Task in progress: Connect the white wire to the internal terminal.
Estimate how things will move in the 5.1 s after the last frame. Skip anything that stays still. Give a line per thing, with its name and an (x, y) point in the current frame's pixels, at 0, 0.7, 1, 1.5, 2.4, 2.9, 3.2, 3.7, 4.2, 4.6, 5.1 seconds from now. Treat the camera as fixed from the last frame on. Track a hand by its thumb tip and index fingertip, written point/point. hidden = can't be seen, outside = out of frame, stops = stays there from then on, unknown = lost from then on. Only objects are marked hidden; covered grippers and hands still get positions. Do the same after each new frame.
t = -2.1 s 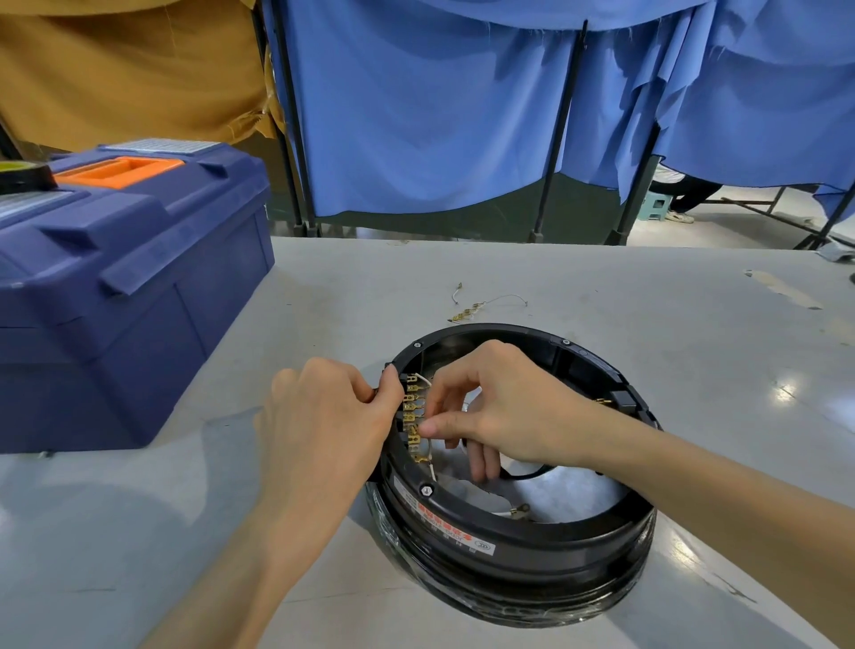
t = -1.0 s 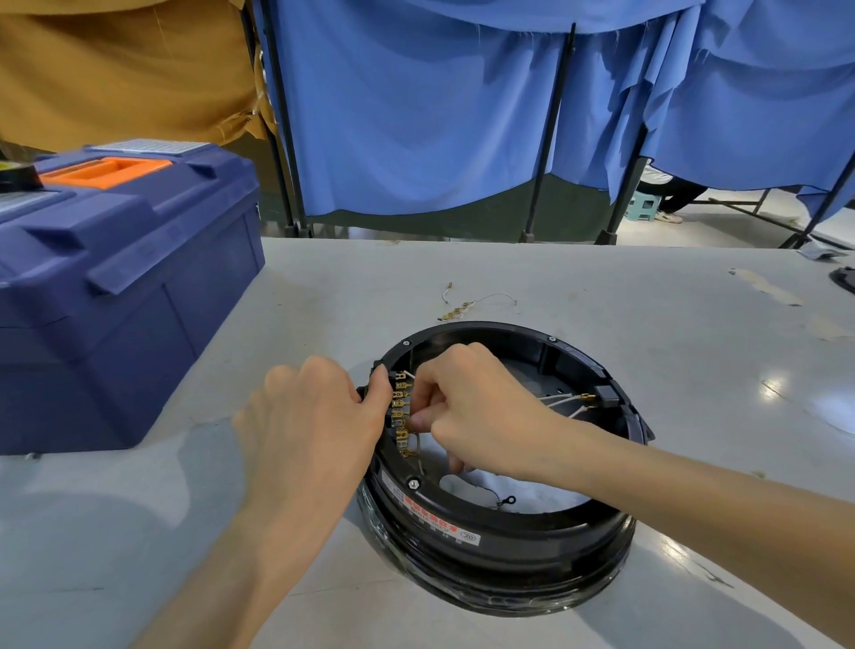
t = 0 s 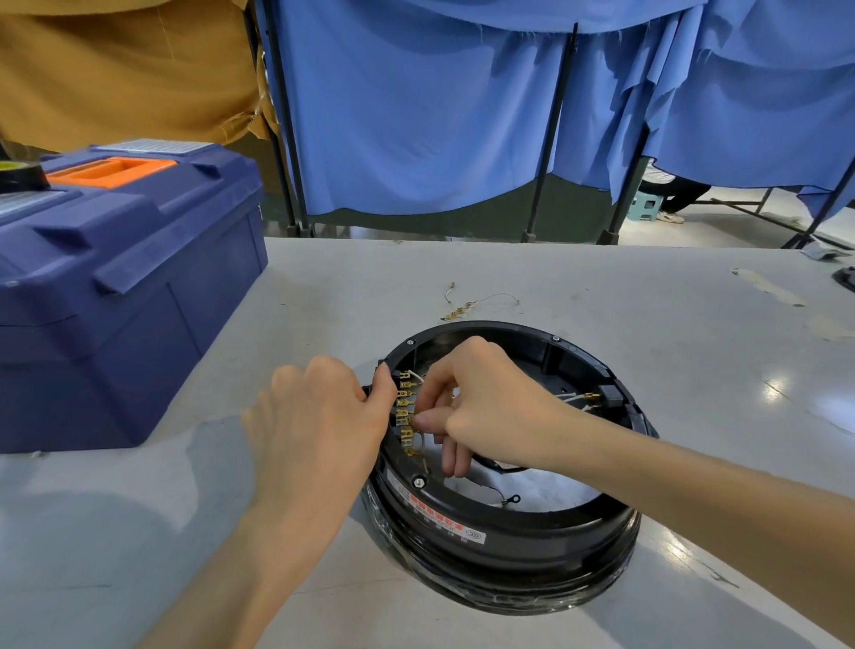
white wire with several brass connectors: (470, 305) (470, 305) (470, 305) (470, 305) (476, 309) (473, 252) (440, 313) (450, 342) (462, 347) (446, 411) (428, 413)
left hand: (386, 360)/(351, 426) (388, 360)/(361, 423) (388, 360)/(364, 419) (406, 365)/(392, 355) (405, 375)/(413, 347) (410, 357)/(408, 342) (417, 339)/(430, 350) (430, 351)/(436, 371) (394, 315)/(418, 336) (387, 354)/(385, 386) (386, 355)/(381, 395)
right hand: (420, 415)/(426, 424) (430, 409)/(421, 408) (431, 415)/(418, 415) (506, 298)/(494, 300) (511, 298)/(496, 301) (516, 254)/(507, 253) (476, 298)/(466, 294) (458, 312)/(453, 328) (477, 307)/(460, 322) (446, 386)/(449, 384) (430, 385)/(428, 380)

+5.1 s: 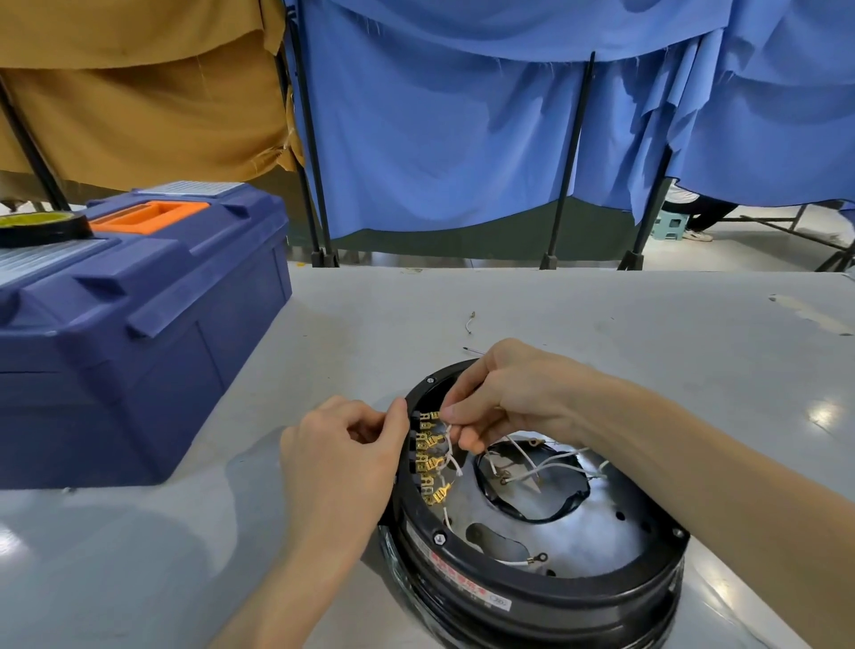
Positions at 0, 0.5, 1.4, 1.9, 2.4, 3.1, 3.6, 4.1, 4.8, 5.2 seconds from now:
white wire with several brass connectors: (448, 456) (447, 457) (440, 462) (442, 463) (431, 472) (434, 469) (436, 468) (440, 467) (438, 469) (440, 461)
left hand: (404, 396)/(399, 438) (401, 397)/(396, 447) (407, 392)/(397, 441) (403, 393)/(395, 446) (400, 393)/(393, 445) (401, 394)/(391, 445) (399, 393)/(392, 446) (401, 391)/(391, 446) (402, 392)/(384, 454) (402, 393)/(384, 454)
right hand: (449, 427)/(447, 422) (448, 428)/(443, 425) (452, 399)/(436, 408) (436, 398)/(438, 408) (415, 445)/(420, 437) (431, 427)/(453, 452) (424, 449)/(446, 462) (428, 452)/(452, 457) (423, 449)/(428, 458) (437, 448)/(437, 449)

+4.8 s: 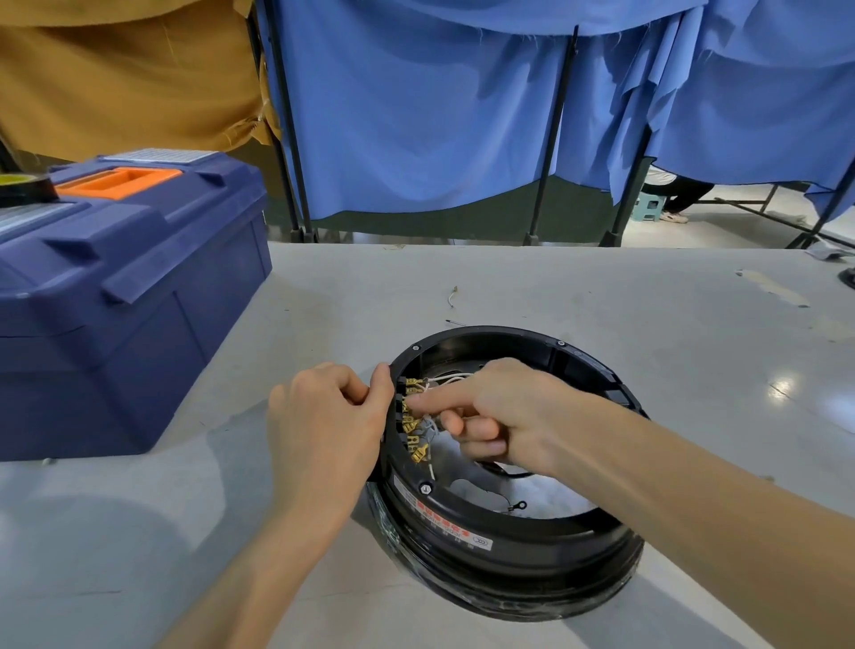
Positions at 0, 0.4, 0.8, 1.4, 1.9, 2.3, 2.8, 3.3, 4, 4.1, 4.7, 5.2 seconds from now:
left hand: (386, 357)/(370, 417) (386, 359)/(370, 417) (390, 357)/(371, 422) (390, 360)/(376, 424) (387, 359)/(373, 423) (391, 360)/(375, 420) (390, 363)/(366, 425) (405, 366)/(365, 428) (400, 377)/(358, 437) stops
right hand: (408, 411)/(413, 420) (421, 411)/(422, 413) (420, 411)/(416, 413) (421, 407)/(427, 415) (420, 409)/(415, 414) (421, 409)/(412, 412) (413, 407)/(427, 424) (419, 431)/(442, 435) (415, 431)/(447, 440) (417, 431)/(442, 437) (417, 415)/(444, 422) (417, 420)/(436, 426)

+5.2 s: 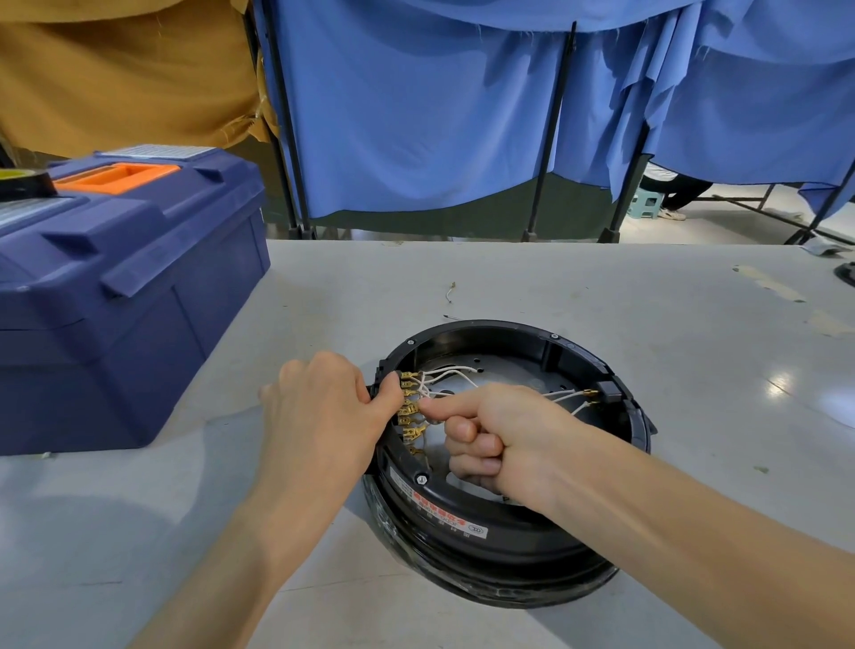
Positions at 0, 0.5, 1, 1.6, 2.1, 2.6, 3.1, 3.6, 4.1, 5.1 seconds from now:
left hand: (400, 366)/(360, 430) (401, 368)/(361, 425) (398, 363)/(360, 418) (400, 368)/(362, 422) (401, 364)/(364, 421) (408, 385)/(347, 450) (406, 386)/(357, 464) (407, 390)/(356, 462) (409, 387)/(358, 454) (407, 382)/(355, 443)
right hand: (415, 412)/(434, 417) (421, 426)/(422, 426) (411, 428)/(413, 421) (403, 460)/(424, 435) (411, 457)/(419, 458) (413, 438)/(422, 437) (419, 439)/(420, 438) (425, 455)/(421, 451) (418, 453)/(445, 468) (431, 421)/(440, 430)

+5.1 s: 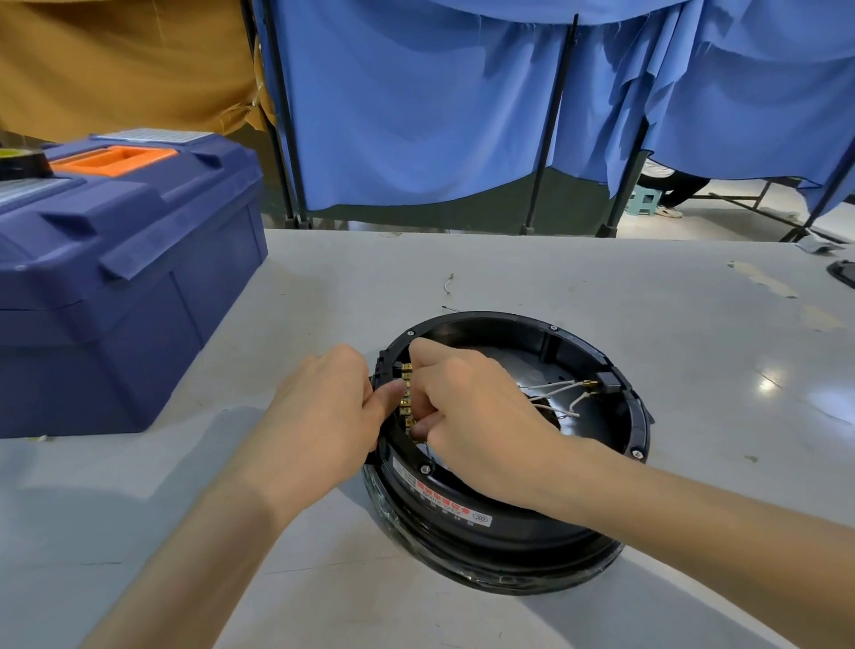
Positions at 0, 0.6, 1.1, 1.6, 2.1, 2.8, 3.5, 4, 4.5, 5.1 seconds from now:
round black cooker base: (505, 454) (504, 446) (471, 423) (474, 417) (474, 417) (475, 421) (472, 433) stops
white wire with several brass connectors: (409, 403) (390, 376) stops
short white wire with brass ends: (446, 284) (446, 284) (446, 284) (446, 284) (456, 289) (461, 260) (439, 344) (436, 364) (409, 350) (400, 417)
left hand: (407, 369)/(355, 428) (416, 353)/(409, 348) (383, 341)/(383, 326) (382, 339)/(384, 323) (383, 337)/(383, 320) (387, 330)/(378, 316) (406, 324)/(409, 341) (407, 331)/(416, 348) (399, 341)/(403, 359) (364, 350)/(312, 403)
right hand: (430, 407)/(439, 414) (502, 317)/(492, 303) (495, 298)/(470, 301) (441, 292)/(432, 281) (470, 295)/(479, 306) (477, 273)/(474, 262) (449, 344)/(441, 339) (404, 351)/(406, 341) (404, 349)/(399, 344) (399, 416)/(402, 423)

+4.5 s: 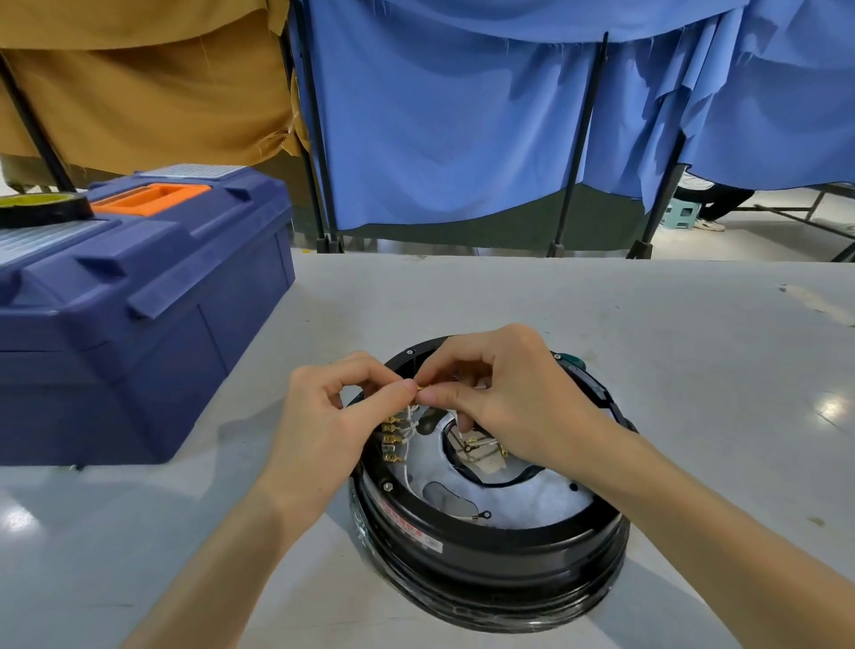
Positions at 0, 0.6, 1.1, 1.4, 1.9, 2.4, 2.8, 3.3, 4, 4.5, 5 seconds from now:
round black cooker base: (493, 482) (493, 482) (493, 482) (493, 482) (493, 482) (493, 482) (493, 482) (493, 482) (493, 482) (493, 482) (497, 428)
short white wire with brass ends: (425, 393) (414, 464) (403, 459) (402, 460) (401, 455) (401, 453) (397, 451) (401, 451) (429, 443) stops
left hand: (415, 383)/(418, 405) (380, 388)/(325, 446) (382, 391)/(324, 431) (383, 390)/(326, 431) (383, 389)/(325, 434) (383, 389)/(329, 431) (381, 391)/(328, 428) (385, 389)/(330, 430) (383, 390)/(323, 425) (385, 393)/(324, 435) (388, 391)/(330, 447)
right hand: (420, 393)/(415, 387) (414, 462)/(417, 470) (406, 455)/(414, 470) (402, 461)/(415, 465) (402, 465)/(408, 460) (401, 461)/(399, 448) (397, 463)/(401, 457) (403, 454)/(411, 461) (425, 460)/(432, 445) (415, 459)/(423, 442) (564, 389)/(546, 363)

